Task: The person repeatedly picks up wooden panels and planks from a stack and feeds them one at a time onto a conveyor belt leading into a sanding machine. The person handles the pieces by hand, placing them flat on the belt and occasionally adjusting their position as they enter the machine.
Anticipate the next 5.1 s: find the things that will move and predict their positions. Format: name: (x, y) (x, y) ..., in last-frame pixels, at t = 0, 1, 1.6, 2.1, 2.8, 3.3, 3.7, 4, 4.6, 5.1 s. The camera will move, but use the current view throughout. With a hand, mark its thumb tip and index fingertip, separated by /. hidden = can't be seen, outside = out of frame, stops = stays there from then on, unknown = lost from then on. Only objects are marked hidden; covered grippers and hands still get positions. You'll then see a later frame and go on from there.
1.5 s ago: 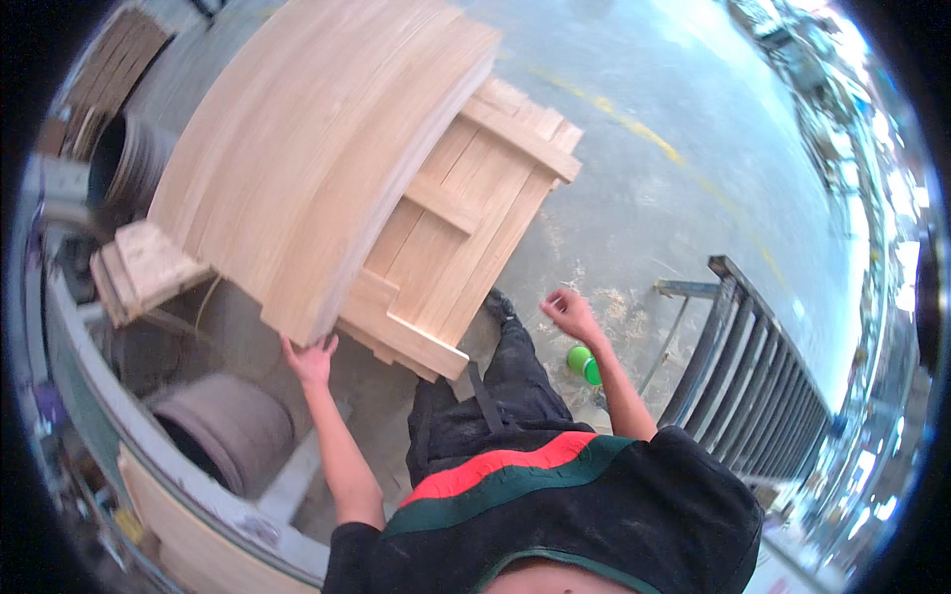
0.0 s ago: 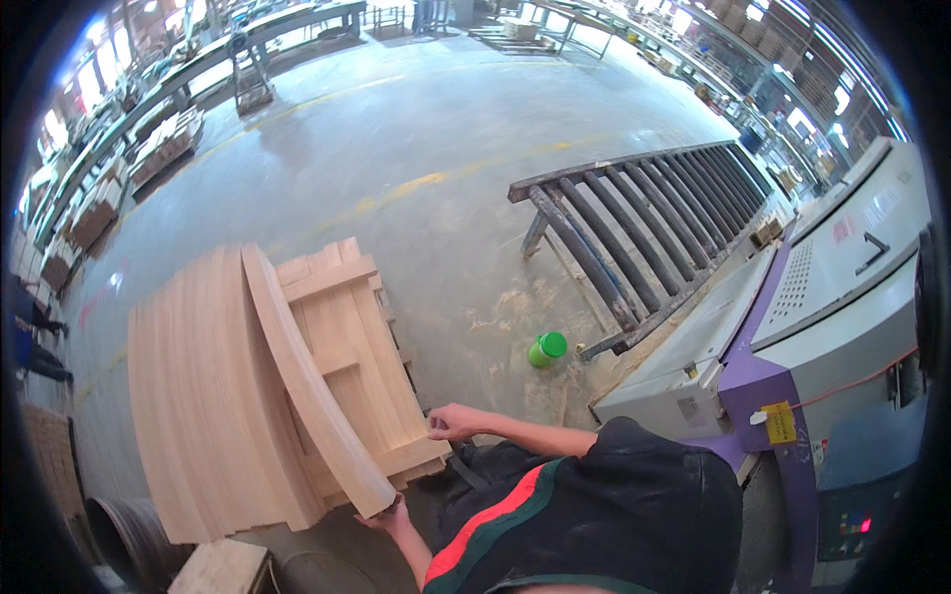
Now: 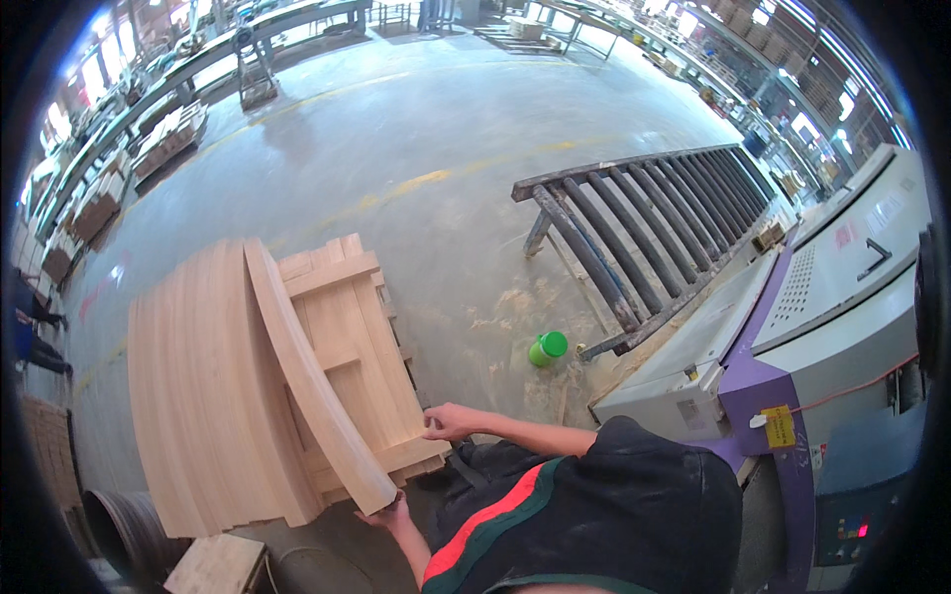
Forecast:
bundle of curved wooden planks: (311, 383) (354, 444) (370, 468) (358, 443) (324, 397) (311, 393) (305, 409) (305, 409) (331, 404) (318, 403)
bundle of curved wooden planks: (300, 388) (347, 448) (366, 469) (354, 448) (317, 402) (295, 397) (290, 412) (289, 413) (322, 407) (307, 407)
left hand: (353, 513)/(363, 493) (417, 542)/(417, 525) (422, 552)/(422, 537) (421, 544)/(418, 534) (353, 527)/(342, 521) (277, 391)/(277, 401) (280, 417)/(286, 429) (285, 410)/(292, 425) (299, 388)/(321, 385) (287, 385)/(302, 383)
right hand: (425, 439)/(430, 427) (354, 461)/(362, 438) (368, 432)/(376, 419) (367, 462)/(373, 435) (359, 478)/(366, 445) (410, 485)/(409, 487) (421, 490)/(413, 492) (419, 515)/(407, 509) (413, 532)/(408, 494) (382, 539)/(390, 492)

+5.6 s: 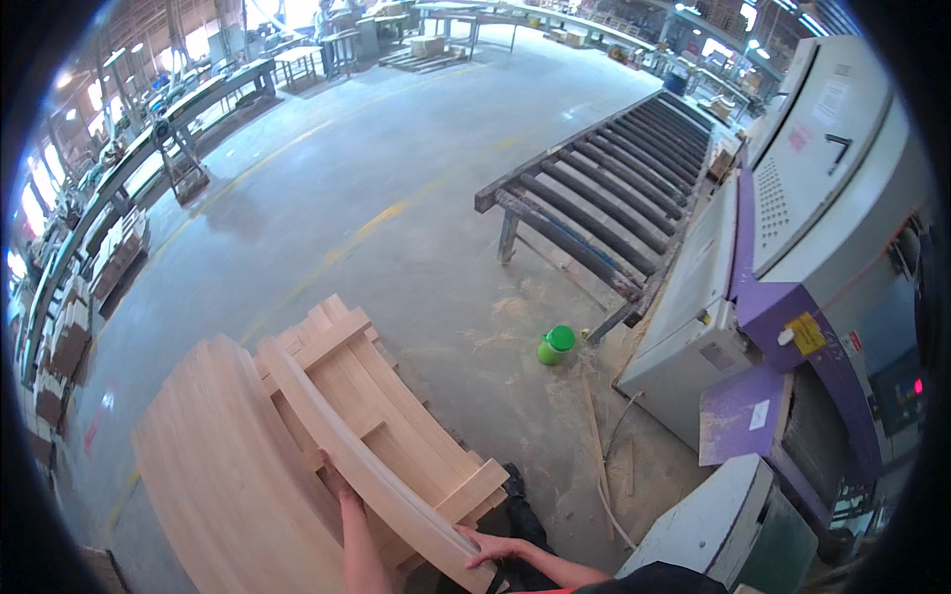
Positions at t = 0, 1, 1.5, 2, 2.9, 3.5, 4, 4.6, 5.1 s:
bundle of curved wooden planks: (361, 463) (370, 477) (370, 476) (399, 480) (399, 459) (367, 469) (397, 438) (399, 443) (408, 461)
bundle of curved wooden planks: (354, 471) (362, 463) (369, 458) (391, 466) (381, 468) (360, 477) (397, 434) (400, 438) (402, 460)
left hand: (318, 457)/(334, 445) (355, 470)/(367, 457) (364, 469)/(377, 454) (357, 468)/(366, 459) (390, 474)/(368, 489) (341, 464)/(350, 458) (484, 516)/(451, 486) stops
right hand: (466, 565)/(455, 525) (448, 581)/(464, 540) (448, 564)/(448, 535) (459, 557)/(467, 514) (475, 544)/(481, 506) (466, 570)/(499, 533) (502, 563)/(532, 535) unknown

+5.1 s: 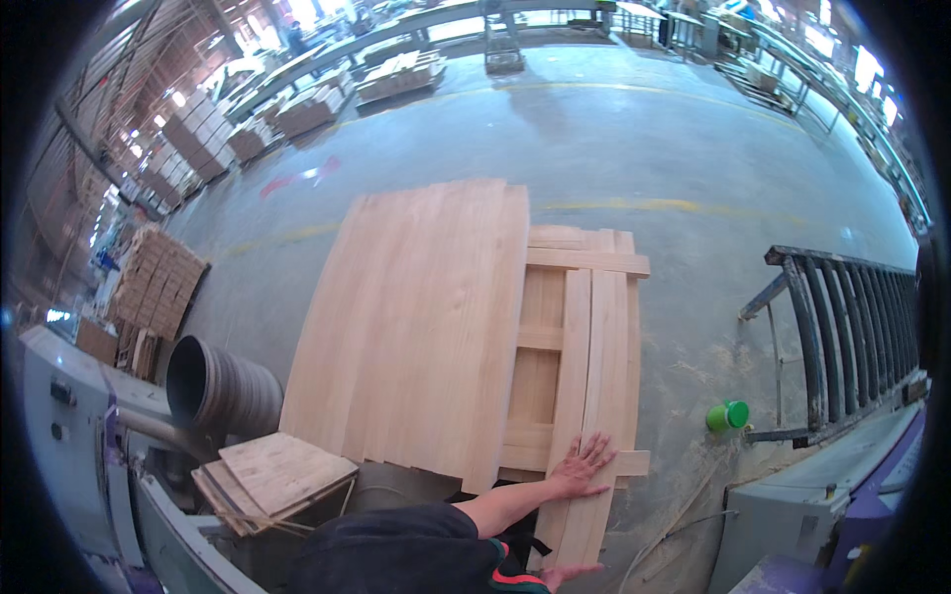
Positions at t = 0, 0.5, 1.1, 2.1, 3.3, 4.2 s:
bundle of curved wooden planks: (606, 401) (601, 404) hidden (613, 441) outside outside

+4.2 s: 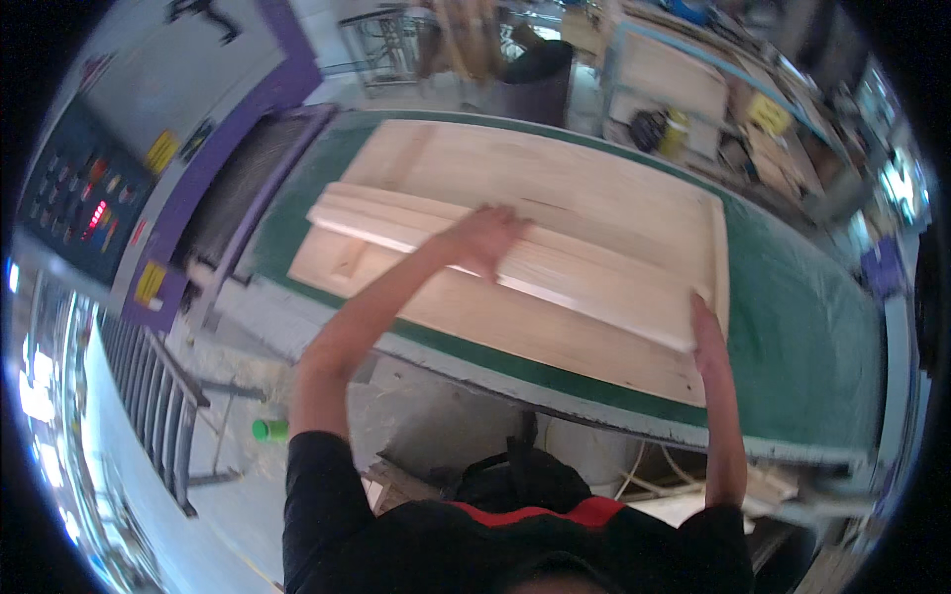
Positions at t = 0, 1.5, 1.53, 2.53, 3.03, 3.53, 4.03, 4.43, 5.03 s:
bundle of curved wooden planks: (498, 260) (530, 177) (525, 194) (528, 177) (516, 169) stops
left hand: (495, 279)/(531, 223) (375, 125)/(377, 120) (344, 123)/(352, 126) (350, 123)/(368, 128) (263, 371)/(279, 375) (368, 567)/(380, 559) (375, 556)/(381, 549) (360, 550)/(365, 543) (362, 589)/(363, 582)
right hand: (697, 299)/(696, 301) (685, 241)/(699, 203) (697, 244)/(713, 208) (681, 250)/(688, 197) (594, 273)/(581, 234) (344, 476)/(319, 464) (365, 512)/(370, 497) (381, 517)/(351, 504) (375, 507)/(337, 488)

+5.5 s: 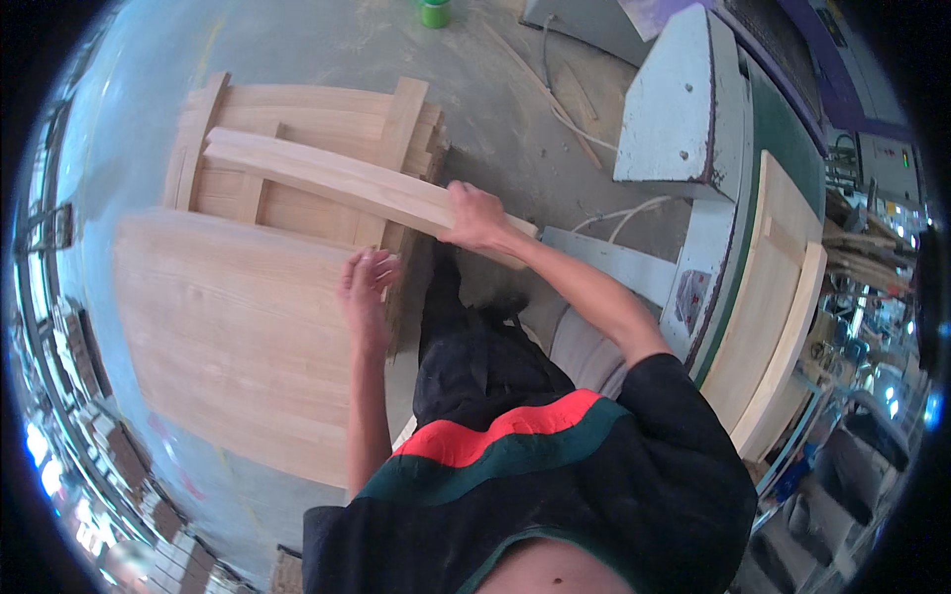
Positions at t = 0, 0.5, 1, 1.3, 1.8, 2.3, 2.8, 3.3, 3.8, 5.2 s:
bundle of curved wooden planks: (357, 184) (480, 264) (743, 237) (824, 357) (758, 414) (781, 372) (777, 359) (742, 382) (790, 309) (790, 309)
left hand: (364, 255)/(371, 245) (426, 235)/(457, 223) (754, 297)/(697, 206) (797, 423)/(818, 352) (748, 424)/(750, 368) (773, 381)/(780, 353) (818, 183)/(812, 178) (820, 196)/(805, 201) (825, 222)/(806, 226) (548, 69)/(537, 60)
right hand: (445, 232)/(457, 196) (595, 354)/(601, 318) (682, 444)/(677, 393) (659, 497)/(678, 453) (639, 519)/(655, 497) (726, 457)/(748, 454) (712, 441)/(717, 457) (707, 451)/(704, 458) (670, 501)/(669, 506) (775, 376)/(774, 373)

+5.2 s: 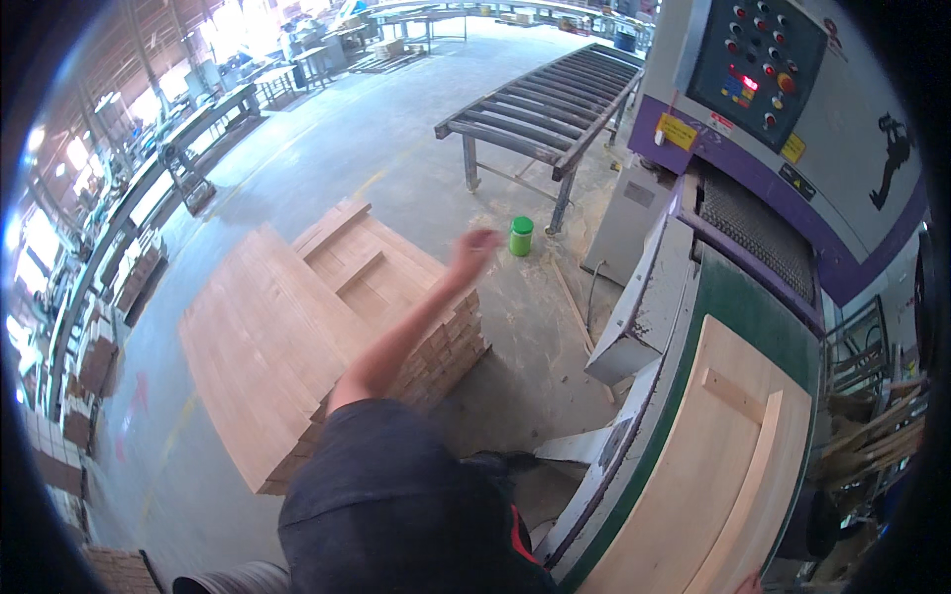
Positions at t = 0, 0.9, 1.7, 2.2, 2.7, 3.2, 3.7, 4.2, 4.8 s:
bundle of curved wooden planks: (319, 297) (319, 297) (317, 293) (320, 291) (335, 296) (363, 293) (360, 298) (380, 286) (475, 305)
left hand: (496, 236)/(498, 235) (353, 363)/(342, 347) (349, 364)/(339, 349) (350, 366)/(341, 349) (341, 355)/(335, 342) (338, 302)/(351, 315) (315, 276)/(337, 279) (334, 258)/(353, 242) (449, 156)/(442, 157)
right hand: (753, 573)/(753, 573) (410, 352)/(425, 348) (381, 352)/(388, 358) (389, 343)/(393, 349) (375, 336)/(385, 337) (404, 318)/(414, 324) (421, 344)/(439, 346) (419, 366)/(442, 297) (467, 480)/(605, 463)

